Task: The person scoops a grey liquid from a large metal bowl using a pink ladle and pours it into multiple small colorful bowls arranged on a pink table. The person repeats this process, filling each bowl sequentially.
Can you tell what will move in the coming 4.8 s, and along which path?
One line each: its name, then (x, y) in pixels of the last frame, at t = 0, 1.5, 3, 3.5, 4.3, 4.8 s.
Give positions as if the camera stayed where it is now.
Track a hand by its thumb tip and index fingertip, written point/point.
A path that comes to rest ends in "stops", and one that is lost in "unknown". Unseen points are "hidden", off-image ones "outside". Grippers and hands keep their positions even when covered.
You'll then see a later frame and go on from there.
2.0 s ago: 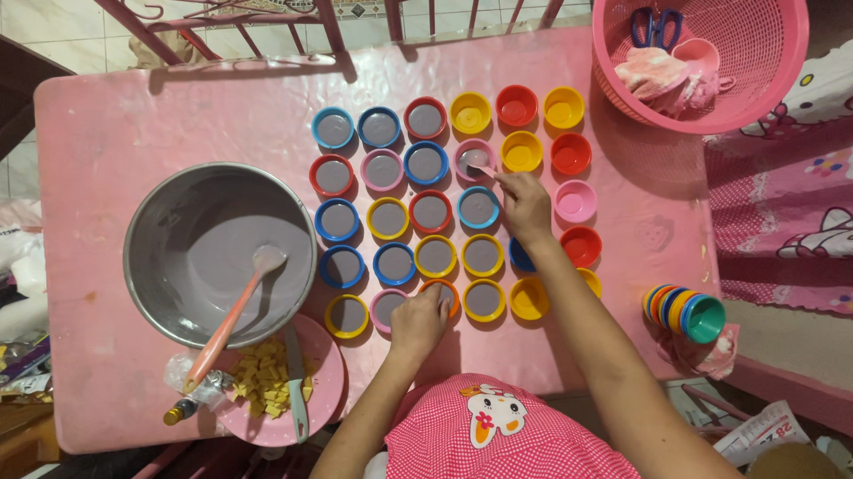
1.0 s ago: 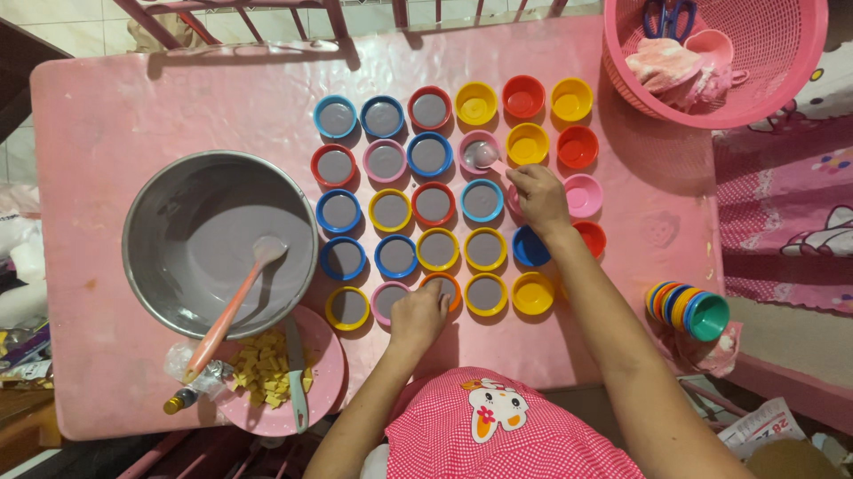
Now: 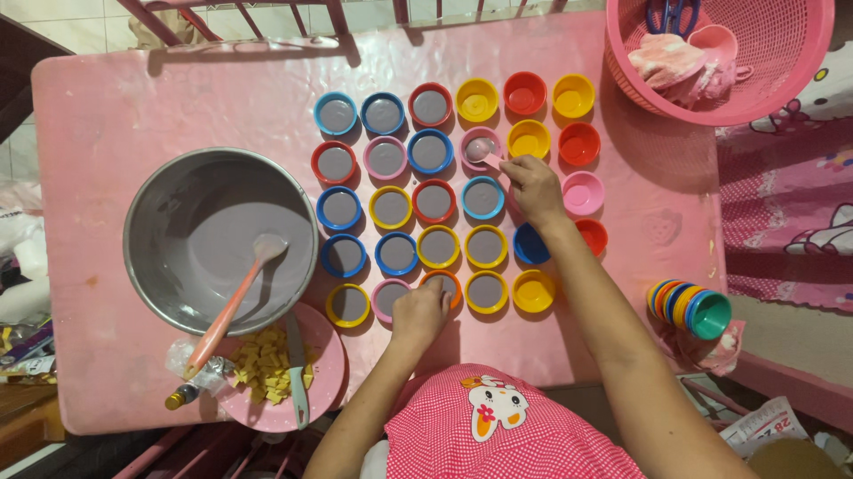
small pink measuring ladle: (490, 158) (495, 156) (496, 166) (492, 159) (474, 169) (335, 242)
left hand: (450, 296)/(442, 285) (454, 295)/(447, 282) (419, 310)/(413, 298) (410, 320)/(403, 309) (395, 318)/(393, 304) (309, 324)/(311, 312)
right hand: (511, 168)/(497, 167) (520, 174)/(514, 164) (501, 202)/(503, 189) (506, 183)/(503, 166) (487, 193)/(487, 188) (360, 248)/(356, 245)

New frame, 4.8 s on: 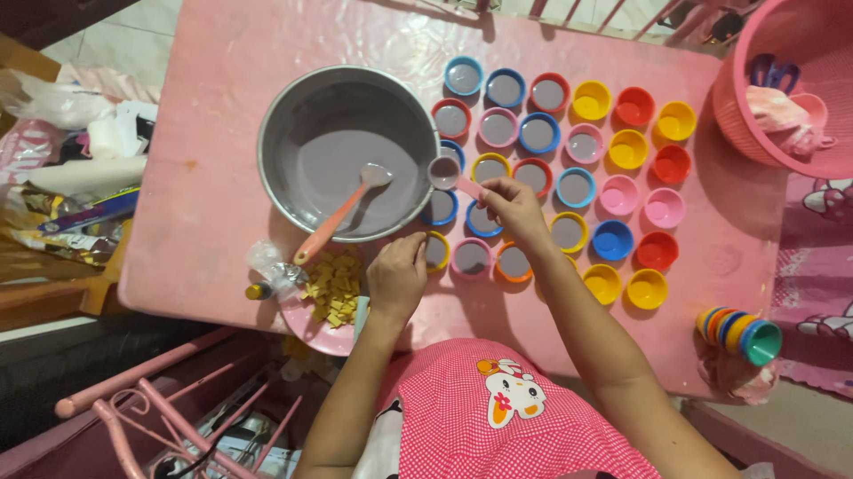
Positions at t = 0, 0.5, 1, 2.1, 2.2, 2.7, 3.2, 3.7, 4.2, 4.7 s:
small pink measuring ladle: (460, 181) (387, 196) (383, 186) (410, 157) (416, 152) (418, 138) (392, 152) (402, 156) (448, 164) (576, 164)
spatula with orange-pink handle: (341, 214) (344, 208) (330, 199) (343, 197) (346, 200) (356, 211) (355, 208) (351, 205) (349, 212) (338, 207)
left hand: (421, 246)/(425, 237) (336, 230)/(321, 225) (318, 227)/(300, 226) (314, 246)/(308, 236) (316, 248)/(311, 237) (318, 268)/(310, 251) (325, 251)/(318, 237) (324, 246)/(316, 231) (352, 238)/(334, 228) (504, 233)/(497, 201)
right hand: (483, 192)/(478, 189) (408, 196)/(408, 198) (401, 177)/(398, 182) (430, 160)/(424, 152) (439, 157)/(432, 147) (442, 147)/(437, 136) (415, 156)/(410, 146) (426, 162)/(421, 151) (474, 173)/(468, 162) (599, 175)/(596, 166)

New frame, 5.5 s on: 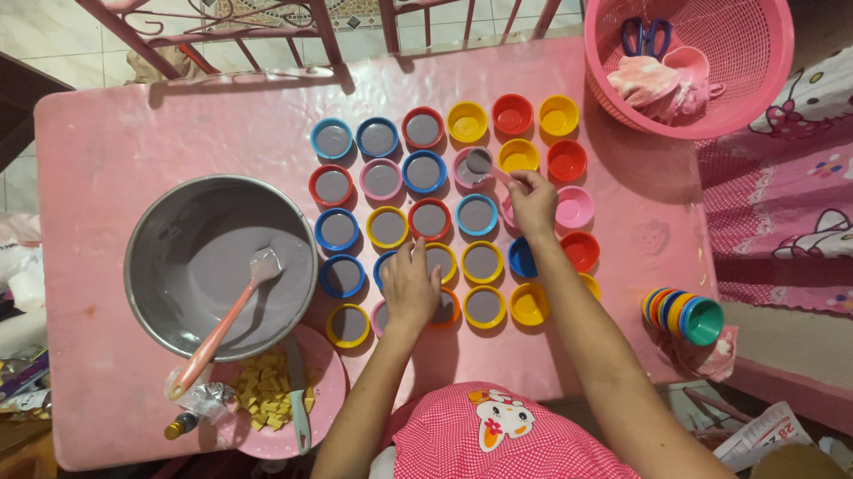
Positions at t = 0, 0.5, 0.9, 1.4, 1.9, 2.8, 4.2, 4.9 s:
left hand: (437, 267)/(422, 238) (439, 268)/(424, 238) (440, 271)/(424, 242) (440, 276)/(424, 247) (438, 274)/(421, 245) (439, 277)/(423, 248) (436, 312)/(430, 314) (440, 312)/(434, 317)
right hand: (510, 186)/(510, 173) (510, 189)/(505, 180) (505, 190)/(500, 178) stops

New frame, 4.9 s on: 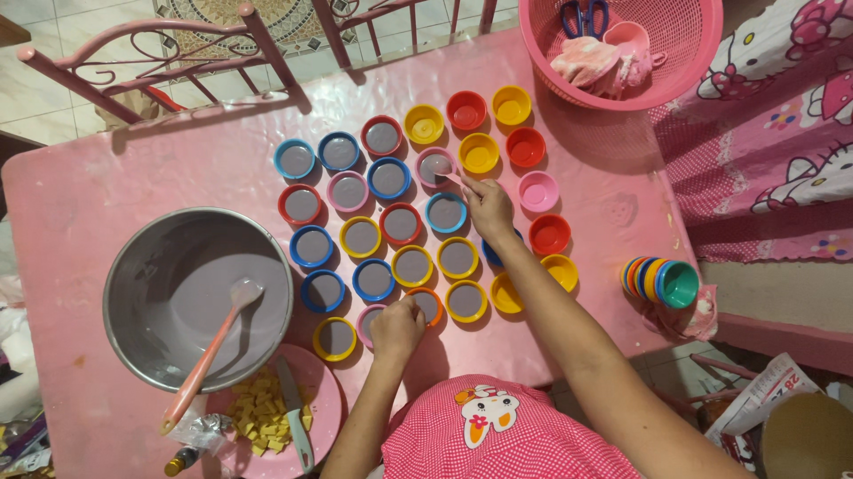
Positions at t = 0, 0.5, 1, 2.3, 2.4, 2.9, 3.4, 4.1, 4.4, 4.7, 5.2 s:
small pink measuring ladle: (450, 176) (450, 175) (450, 175) (464, 171) (459, 171) (449, 171) (337, 228) (259, 316) (261, 313) (263, 311) (238, 317)
spatula with orange-pink handle: (211, 355) (211, 355) (211, 355) (211, 355) (211, 355) (211, 355) (211, 355) (219, 346) (211, 355) (188, 362) (184, 363)
left hand: (422, 313)/(416, 318) (420, 312)/(415, 319) (421, 313)/(416, 318) (420, 314)/(414, 320) (420, 313)/(412, 323) (377, 324)/(377, 323) (290, 356)/(290, 351) (202, 369)/(206, 372) (204, 395)/(192, 397) (178, 413)/(173, 419) (174, 419)/(176, 422)
right hand: (463, 191)/(459, 176) (463, 189)/(459, 175) (463, 188)/(459, 174) (481, 186)/(473, 181) (474, 188)/(470, 185) (456, 197)/(454, 192) (364, 243)/(355, 239) (284, 310)/(278, 308) (275, 297)/(275, 296) (268, 298)/(271, 298) (257, 302)/(256, 302)

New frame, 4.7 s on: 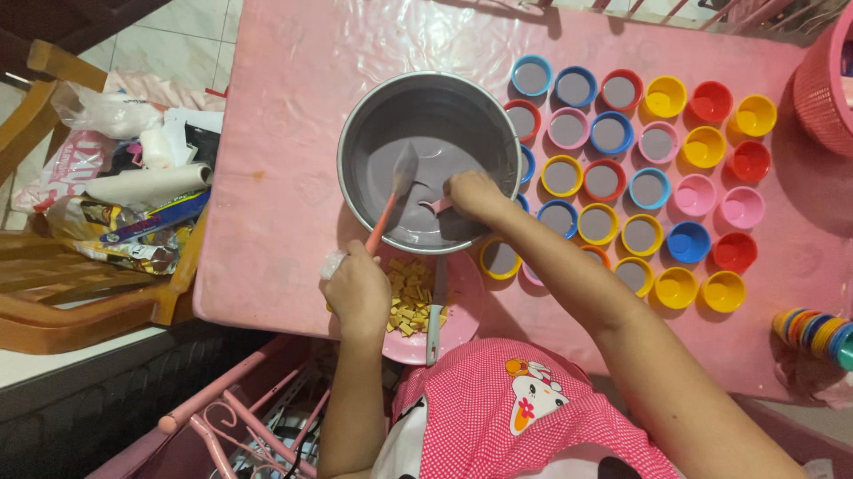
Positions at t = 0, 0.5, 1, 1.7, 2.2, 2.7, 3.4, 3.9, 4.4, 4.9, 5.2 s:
small pink measuring ladle: (437, 205) (430, 198) (492, 144) (481, 145) (488, 167) (585, 156) (687, 112) stops
spatula with orange-pink handle: (385, 217) (384, 215) (426, 205) (436, 213) (426, 206) (417, 224) stops
left hand: (373, 257)/(364, 261) (374, 260)/(369, 264) (405, 259)/(398, 244) (414, 260)/(407, 244) (410, 253)/(402, 240) (521, 221)/(513, 212) (610, 188)/(593, 206) (598, 203)/(583, 218) (593, 210)/(579, 224) (595, 206)/(580, 223) (606, 191)/(593, 205)
right hand: (450, 195)/(448, 196) (458, 192)/(449, 192) (520, 152)/(510, 146) (507, 153)/(499, 145) (515, 174)/(506, 164) (616, 170)/(603, 159) (700, 132)/(701, 117) (697, 121)/(696, 110) (689, 124)/(690, 114) (697, 125)/(696, 114) (697, 128)/(697, 118)

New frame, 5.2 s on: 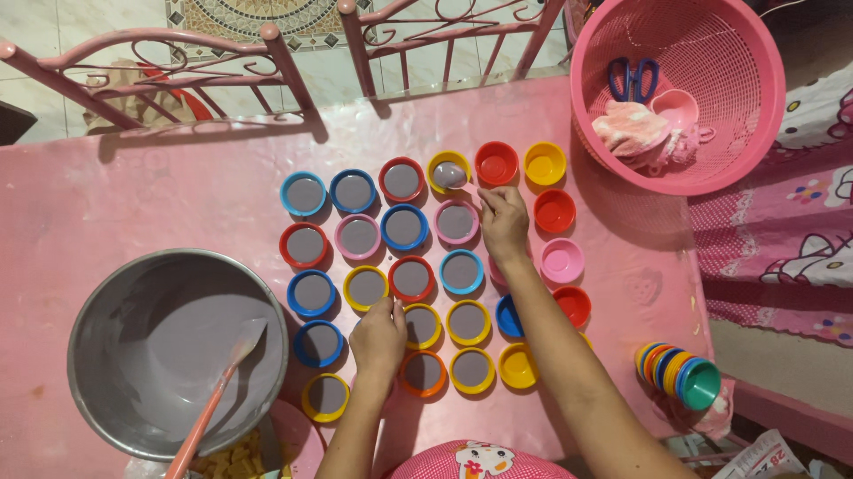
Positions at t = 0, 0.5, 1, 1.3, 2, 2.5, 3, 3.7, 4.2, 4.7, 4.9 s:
left hand: (399, 304)/(396, 317) (406, 312)/(399, 322) (398, 332)/(389, 343) (393, 345)/(391, 344) stops

